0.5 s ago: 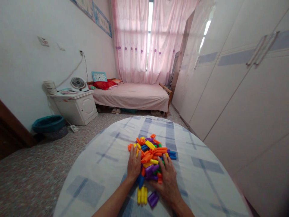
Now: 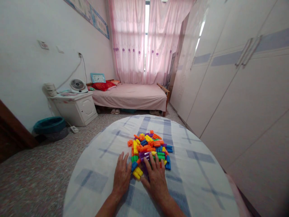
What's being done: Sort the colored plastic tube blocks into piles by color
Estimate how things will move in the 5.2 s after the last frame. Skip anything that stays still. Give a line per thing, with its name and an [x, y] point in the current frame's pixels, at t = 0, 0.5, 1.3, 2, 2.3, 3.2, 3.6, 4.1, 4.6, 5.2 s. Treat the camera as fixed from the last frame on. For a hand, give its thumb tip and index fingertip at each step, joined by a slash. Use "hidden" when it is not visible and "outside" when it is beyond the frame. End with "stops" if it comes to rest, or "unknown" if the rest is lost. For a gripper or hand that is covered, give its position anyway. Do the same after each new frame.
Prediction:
left hand: [129, 165]/[128, 156] [130, 165]/[133, 162] [130, 165]/[132, 162] [130, 165]/[133, 162] [129, 160]/[132, 158] [130, 138]/[132, 134] [130, 139]/[133, 135] [130, 139]/[133, 137] [129, 138]/[133, 137] [149, 181]/[152, 160]
right hand: [144, 178]/[144, 160] [166, 172]/[164, 170] [164, 173]/[161, 173] [164, 173]/[161, 173] [168, 169]/[165, 168] [179, 146]/[181, 141] [170, 143]/[168, 139] [155, 130]/[153, 130] [165, 139]/[165, 136] [154, 174]/[160, 153]

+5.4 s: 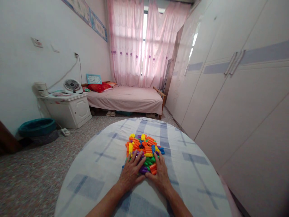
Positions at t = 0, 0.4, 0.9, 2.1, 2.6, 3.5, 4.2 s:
yellow tube block: hidden [135, 172] [133, 172] [133, 172] [135, 174] [132, 166] hidden
left hand: [145, 175]/[147, 157] [134, 165]/[134, 154] [124, 159]/[126, 157] [123, 160]/[126, 158] [134, 179]/[139, 169] [131, 164]/[131, 166] [132, 162]/[133, 158]
right hand: [149, 172]/[155, 153] [156, 167]/[162, 156] [163, 171]/[162, 171] [165, 164]/[165, 159] [166, 160]/[164, 158] [164, 162]/[162, 158] [163, 162]/[161, 158]

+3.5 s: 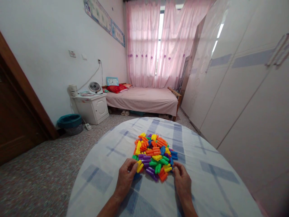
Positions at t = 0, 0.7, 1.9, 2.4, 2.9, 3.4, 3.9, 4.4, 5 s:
purple tube block: [145, 158] [146, 159] [150, 166] [150, 164] [155, 171] [157, 170] [183, 166] [163, 163] [163, 163]
purple tube block: hidden hidden hidden hidden [150, 173] [150, 170] [140, 156] [144, 154] [144, 154]
left hand: [138, 163]/[139, 166] [140, 162]/[142, 158] [148, 169]/[151, 161] [146, 167]/[147, 164] [150, 175]/[155, 170] [154, 176]/[154, 164] [140, 160]/[141, 152] [146, 166]/[150, 161] [154, 178]/[157, 171]
right hand: [175, 168]/[173, 164] [174, 168]/[172, 163] [163, 172]/[161, 166] [166, 169]/[167, 160] [161, 171]/[159, 164] [162, 170]/[160, 163] [185, 165]/[186, 161] [178, 166]/[178, 162] [177, 167]/[176, 162]

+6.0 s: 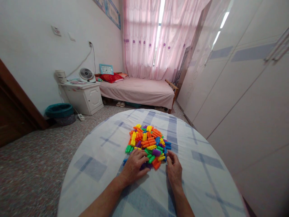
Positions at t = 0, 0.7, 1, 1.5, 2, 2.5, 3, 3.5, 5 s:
left hand: [149, 169]/[150, 162] [146, 161]/[149, 158] [147, 155]/[149, 151] [143, 148]/[145, 141] [139, 169]/[141, 153] [144, 158]/[145, 152] [149, 156]/[149, 148] [141, 157]/[140, 153] [143, 141]/[142, 142]

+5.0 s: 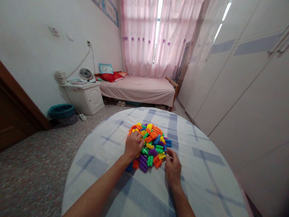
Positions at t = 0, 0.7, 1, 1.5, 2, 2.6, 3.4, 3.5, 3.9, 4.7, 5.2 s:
green tube block: [145, 151] [144, 150] [145, 151] [141, 150] [139, 152] [144, 154] [147, 155] [147, 154] [148, 153] [155, 149] [138, 148]
green tube block: hidden [162, 154] [161, 154] [161, 153] [153, 159] [152, 159] [150, 161] [149, 161] [149, 160] [154, 155] [138, 152]
left hand: [143, 140]/[143, 140] [144, 152]/[141, 145] [143, 153]/[141, 149] [136, 147]/[136, 146] [139, 155]/[143, 144] [143, 159]/[145, 145] [147, 158]/[148, 148] [147, 158]/[149, 148] [146, 157]/[149, 148] [146, 155]/[146, 148] [128, 142]/[129, 139]
right hand: [168, 155]/[167, 150] [164, 155]/[164, 151] [163, 155]/[163, 151] [162, 156]/[163, 150] [157, 157]/[157, 152] [154, 158]/[155, 154] [151, 160]/[152, 158] [151, 160]/[152, 158] [153, 158]/[152, 159] [160, 154]/[158, 156] [172, 153]/[171, 150]

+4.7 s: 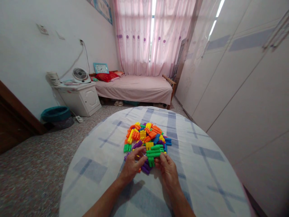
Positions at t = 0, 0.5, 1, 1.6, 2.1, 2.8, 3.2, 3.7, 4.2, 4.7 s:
pile of colored tube blocks: [147, 142] [147, 142] [146, 145] [145, 143] [146, 145] [144, 146] [144, 146] [144, 146] [144, 146] [146, 148]
green tube block: [154, 149] [138, 149] [138, 149] hidden hidden hidden hidden hidden hidden hidden
green tube block: [154, 154] [137, 152] [137, 152] hidden hidden hidden hidden hidden hidden hidden
left hand: [146, 155]/[146, 148] [126, 143]/[128, 140] [132, 146]/[133, 140] [144, 156]/[145, 150] [146, 161]/[146, 151] [141, 154]/[143, 148] [137, 151]/[141, 148] [141, 154]/[142, 148] [138, 143]/[140, 137] [148, 134]/[149, 130]
right hand: [160, 153]/[158, 155] [172, 152]/[171, 149] [167, 153]/[170, 148] [154, 159]/[154, 152] [158, 156]/[155, 155] [163, 153]/[159, 154] [163, 154]/[158, 154] stops

